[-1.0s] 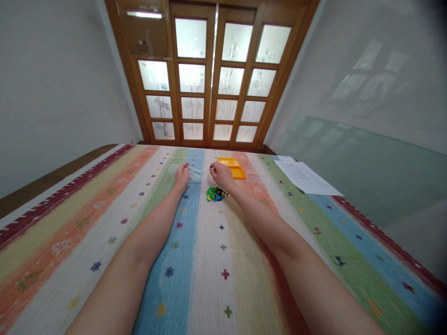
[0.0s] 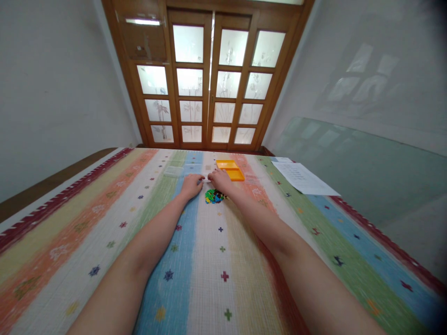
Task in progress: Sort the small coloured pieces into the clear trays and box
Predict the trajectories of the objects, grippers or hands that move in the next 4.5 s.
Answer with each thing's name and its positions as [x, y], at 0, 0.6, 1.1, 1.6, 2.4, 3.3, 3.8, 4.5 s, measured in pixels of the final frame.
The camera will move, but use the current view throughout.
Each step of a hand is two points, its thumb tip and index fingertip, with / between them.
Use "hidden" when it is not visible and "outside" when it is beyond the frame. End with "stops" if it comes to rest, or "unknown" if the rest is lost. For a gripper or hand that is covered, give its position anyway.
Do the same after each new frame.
left hand: [203, 184]/[206, 180] [203, 181]/[205, 180] [204, 179]/[206, 180] [205, 180]/[206, 181] [184, 173]/[180, 166] [178, 178]/[177, 171] [182, 180]/[179, 170] [203, 179]/[201, 167]
right hand: [212, 179]/[210, 180] [233, 181]/[231, 179] [230, 182]/[226, 182] [230, 182]/[226, 183] [252, 180]/[249, 181] [238, 183]/[239, 182] [238, 183]/[239, 182] [227, 179]/[223, 174]

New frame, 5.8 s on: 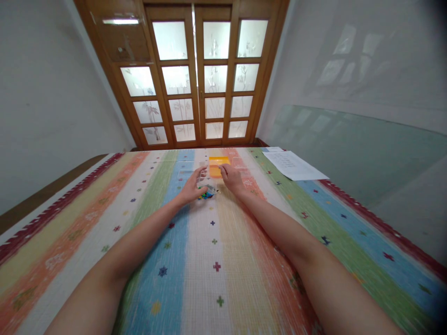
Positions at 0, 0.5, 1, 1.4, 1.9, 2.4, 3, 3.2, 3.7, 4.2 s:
left hand: [206, 188]/[207, 168] [167, 173]/[162, 158] [164, 178]/[164, 167] [169, 177]/[171, 172] [177, 181]/[178, 177] [178, 182]/[179, 177] [177, 180]/[177, 175] [176, 180]/[177, 175] [216, 199]/[219, 188] [218, 201]/[225, 196]
right hand: [221, 167]/[219, 171] [226, 168]/[223, 169] [223, 172]/[221, 175] [221, 174]/[220, 177] [227, 174]/[225, 173] [229, 176]/[227, 175] [227, 175]/[226, 175] [227, 175]/[226, 176] [226, 172]/[224, 171] [228, 172]/[227, 170]

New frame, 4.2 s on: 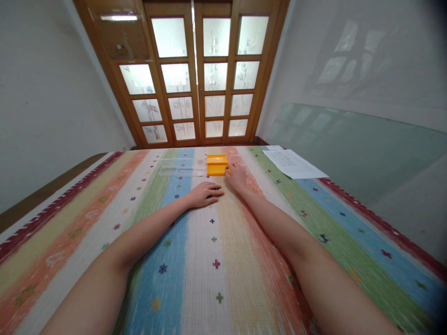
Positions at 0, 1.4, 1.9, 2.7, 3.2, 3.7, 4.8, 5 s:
left hand: [218, 199]/[225, 194] [198, 189]/[201, 184] [190, 181]/[192, 180] [189, 185]/[191, 185] [184, 180]/[186, 179] [176, 177]/[177, 178] [169, 176]/[169, 167] unknown
right hand: [228, 170]/[227, 169] [211, 186]/[208, 183] [207, 186]/[209, 183] [206, 186]/[204, 183] [208, 183]/[207, 183] stops

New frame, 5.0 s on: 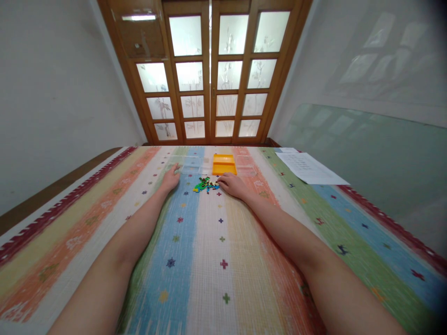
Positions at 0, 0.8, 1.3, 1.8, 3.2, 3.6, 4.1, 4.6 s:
pile of small coloured pieces: [205, 185] [205, 185] [205, 185] [205, 185] [210, 185] [206, 185] [207, 187] [216, 187]

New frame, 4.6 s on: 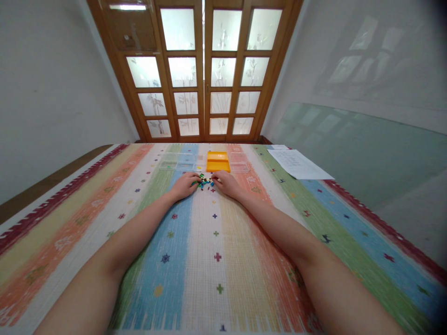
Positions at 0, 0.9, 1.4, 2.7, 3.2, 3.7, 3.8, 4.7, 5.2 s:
left hand: [198, 184]/[204, 183] [201, 187]/[208, 185] [208, 193]/[213, 189] [204, 189]/[209, 184] stops
right hand: [213, 180]/[211, 181] [214, 183]/[211, 183] [236, 166]/[233, 166] [214, 184]/[210, 183] [215, 183]/[212, 183] [216, 183]/[212, 183] [216, 183]/[212, 183] [217, 181]/[213, 182] [219, 176]/[214, 174]

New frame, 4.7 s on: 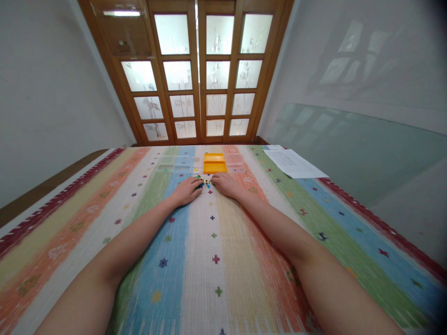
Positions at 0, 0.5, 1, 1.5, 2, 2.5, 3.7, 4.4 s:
left hand: [202, 190]/[205, 183] [202, 191]/[205, 183] [202, 191]/[206, 184] [195, 184]/[198, 180] [184, 185]/[190, 183] [189, 185]/[192, 184] [187, 191]/[187, 189] [178, 174]/[177, 172]
right hand: [214, 183]/[210, 184] [216, 177]/[211, 175] [224, 170]/[221, 165] [220, 174]/[218, 170] [220, 175]/[218, 171] stops

